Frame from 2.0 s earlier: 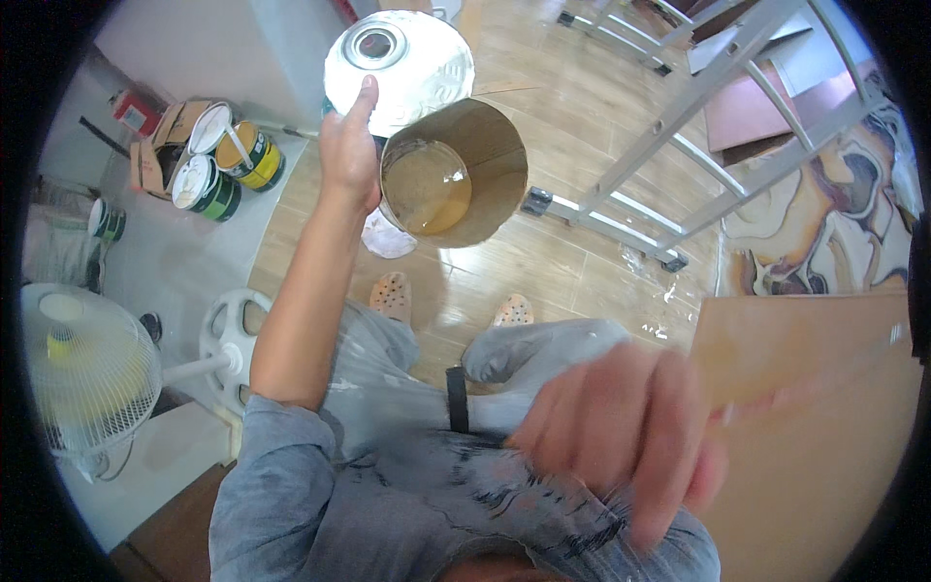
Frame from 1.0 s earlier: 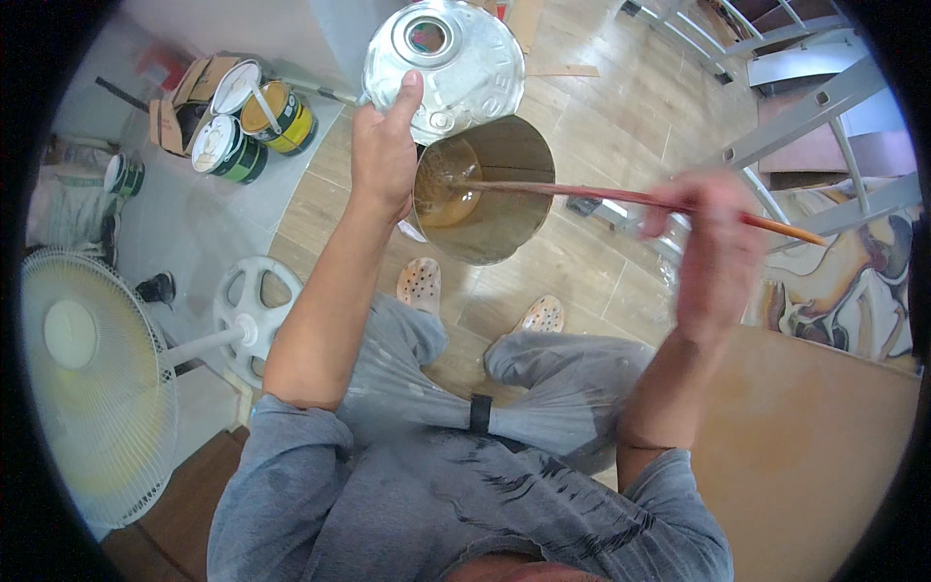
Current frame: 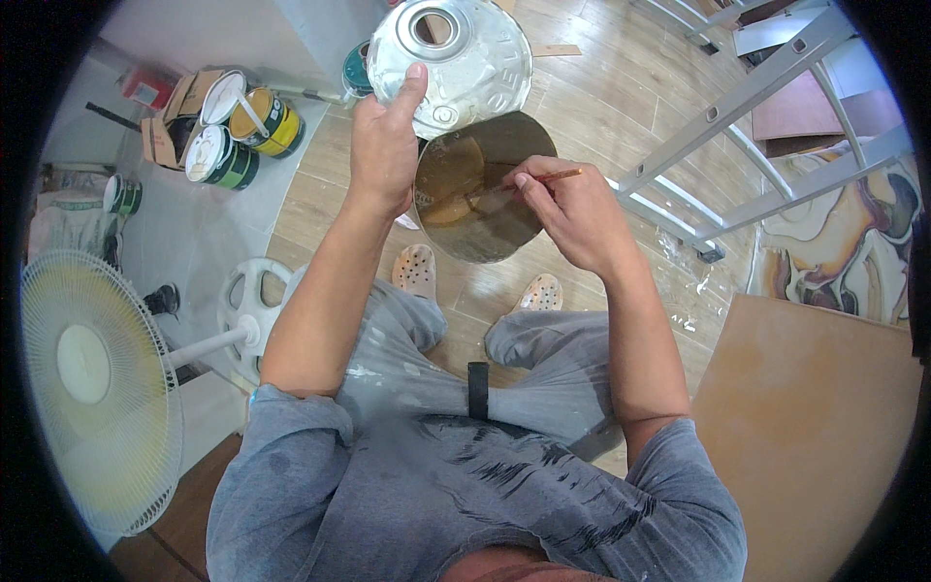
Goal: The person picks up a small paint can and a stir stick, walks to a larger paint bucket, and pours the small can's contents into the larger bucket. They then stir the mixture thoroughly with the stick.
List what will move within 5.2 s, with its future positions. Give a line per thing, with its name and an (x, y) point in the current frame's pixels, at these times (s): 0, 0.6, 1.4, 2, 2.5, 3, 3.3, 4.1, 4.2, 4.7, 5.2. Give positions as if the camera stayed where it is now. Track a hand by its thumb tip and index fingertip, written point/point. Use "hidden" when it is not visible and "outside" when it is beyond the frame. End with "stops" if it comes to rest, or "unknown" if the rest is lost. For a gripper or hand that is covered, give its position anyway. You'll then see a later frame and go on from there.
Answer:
thin red stir stick: (518, 182) (517, 180) (517, 186) (524, 175) (520, 177) (514, 190) (521, 185) (537, 186) (535, 193) (531, 190) (524, 187)
right hand: (521, 177)/(518, 185) (520, 178)/(518, 183) (517, 186)/(512, 190) (519, 174)/(512, 173) (518, 179)/(511, 173) (514, 197)/(503, 186) (524, 191)/(509, 180) stops

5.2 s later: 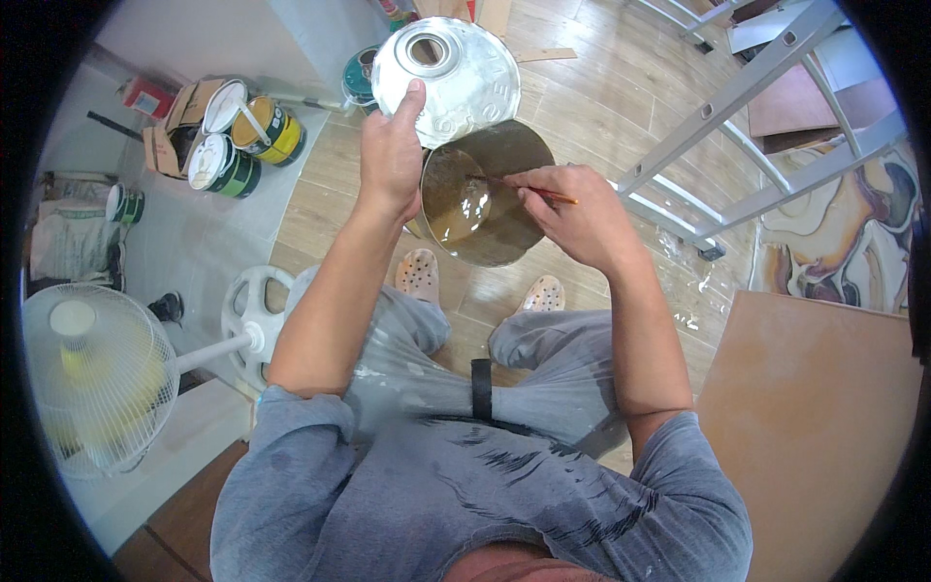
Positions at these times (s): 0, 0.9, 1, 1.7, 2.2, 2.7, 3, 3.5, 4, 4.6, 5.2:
thin red stir stick: (524, 188) (545, 184) (533, 186) (526, 191) (537, 192) (533, 194) (534, 196) (528, 201) (531, 197) (531, 176) (530, 189)
left hand: (416, 77)/(431, 73) (422, 88)/(445, 86) (422, 87)/(445, 84) (416, 89)/(438, 87) (414, 84)/(437, 81) (418, 88)/(440, 85) (416, 87)/(435, 81) (409, 85)/(428, 79) stops
right hand: (530, 194)/(519, 182) (555, 188)/(555, 181) (548, 192)/(547, 186) (540, 198)/(530, 191) (543, 193)/(537, 187) (538, 202)/(521, 186) (545, 203)/(523, 188) (549, 211)/(527, 205) (545, 202)/(528, 191) (534, 186)/(525, 174) (534, 193)/(525, 181)

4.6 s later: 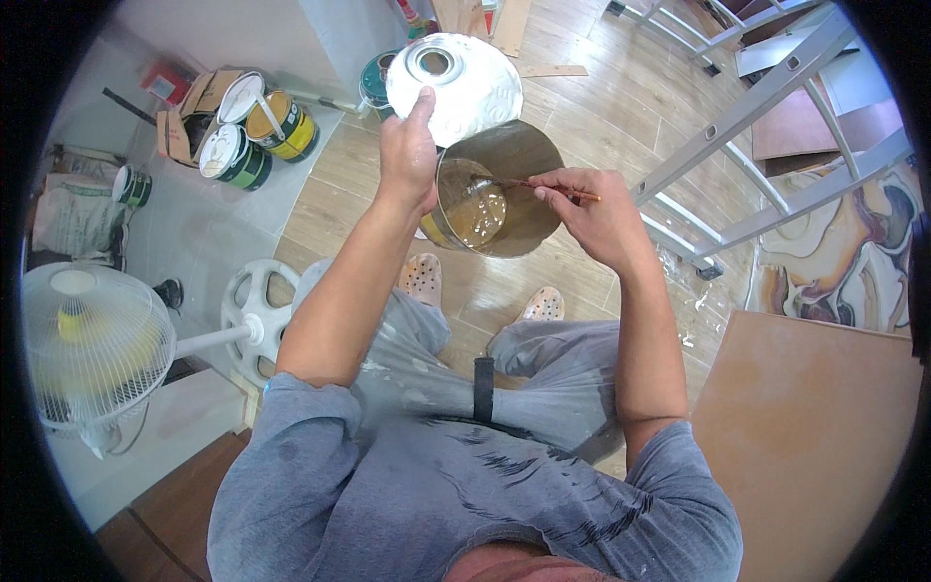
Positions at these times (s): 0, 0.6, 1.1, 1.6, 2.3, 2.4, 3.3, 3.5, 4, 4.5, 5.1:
thin red stir stick: (541, 186) (539, 198) (543, 205) (544, 200) (545, 196) (545, 200) (533, 204) (539, 187) (529, 211) (543, 201) (548, 202)
right hand: (543, 196)/(536, 183) (543, 203)/(535, 190) (553, 209)/(542, 199) (551, 210)/(541, 202) (546, 206)/(540, 193) (546, 204)/(540, 192) (549, 214)/(533, 199) (553, 205)/(534, 189) (538, 223)/(531, 211) (549, 205)/(542, 190) (553, 206)/(553, 198)

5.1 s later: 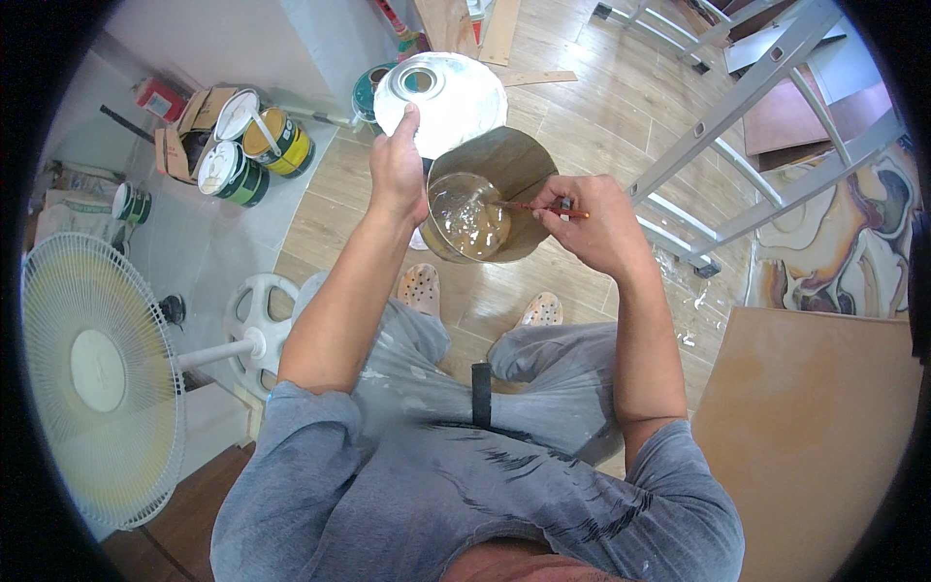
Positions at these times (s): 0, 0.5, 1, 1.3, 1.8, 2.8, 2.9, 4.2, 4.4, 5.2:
thin red stir stick: (538, 208) (550, 213) (551, 207) (545, 203) (535, 202) (520, 225) (523, 222) (548, 212) (530, 221) (538, 212)
right hand: (543, 211)/(543, 203) (552, 217)/(552, 211) (552, 209)/(552, 205) (548, 203)/(551, 200) (533, 198)/(544, 198) (519, 220)/(527, 215) (520, 220)/(527, 214) (536, 217)/(538, 210) stops

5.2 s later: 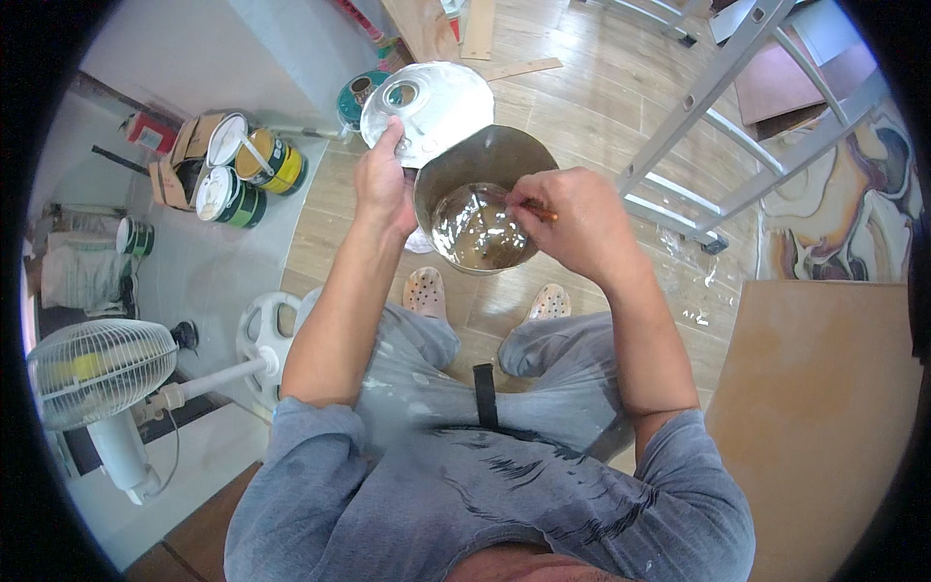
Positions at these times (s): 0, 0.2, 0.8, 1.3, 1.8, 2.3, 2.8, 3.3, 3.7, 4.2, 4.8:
cut-open metal can with attached lid: (474, 183) (475, 190) (480, 197) (481, 190) (467, 174) (458, 169) (462, 169) (458, 166) stops
thin red stir stick: (524, 205) (508, 228) (515, 229) (534, 224) (511, 206) (510, 188) (510, 186) (517, 184) (508, 187) (525, 185) (525, 182)
left hand: (394, 115)/(412, 110) (400, 120)/(419, 114) (408, 126)/(428, 120) (404, 120)/(423, 115) (373, 101)/(396, 92) (364, 97)/(389, 87) stops
right hand: (520, 214)/(519, 206) (521, 229)/(519, 226) (520, 231)/(518, 226) (534, 227)/(527, 221) (525, 208)/(520, 202) (521, 196)/(521, 188) (520, 196)/(520, 186) (533, 195)/(523, 184) (524, 198)/(517, 188) (532, 187)/(535, 183) (534, 193)/(535, 186)

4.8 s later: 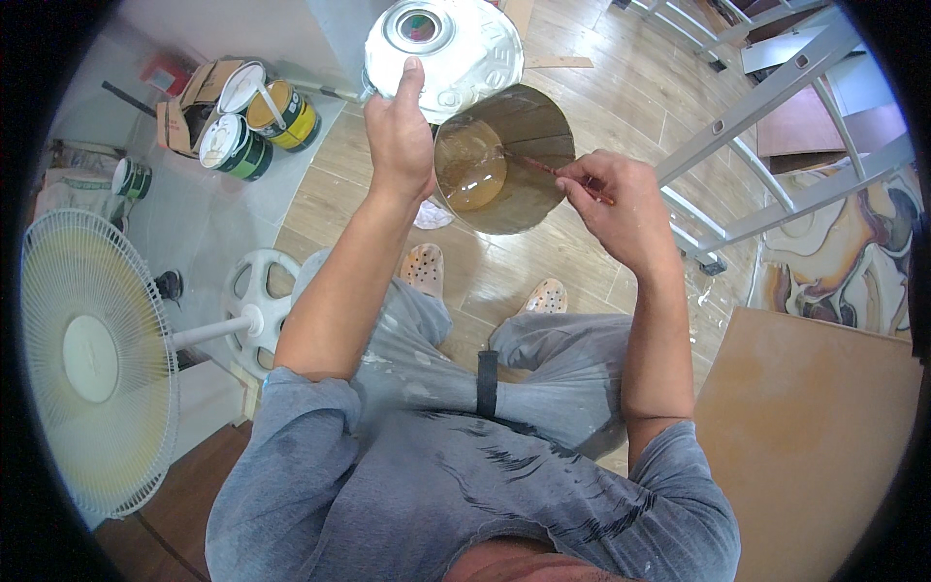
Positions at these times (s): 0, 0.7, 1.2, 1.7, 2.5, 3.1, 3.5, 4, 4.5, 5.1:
thin red stir stick: (559, 173) (555, 168) (550, 210) (560, 180) (559, 168) (584, 149) (589, 155) (594, 157) (552, 183) (548, 179)
right hand: (567, 186)/(568, 179) (562, 184)/(564, 177) (556, 210)/(556, 207) (565, 188)/(569, 184) (568, 180)/(569, 174) (652, 156)/(641, 153) (660, 153)/(649, 155) (654, 149)/(645, 152) (568, 190)/(568, 186) (558, 189)/(558, 182)

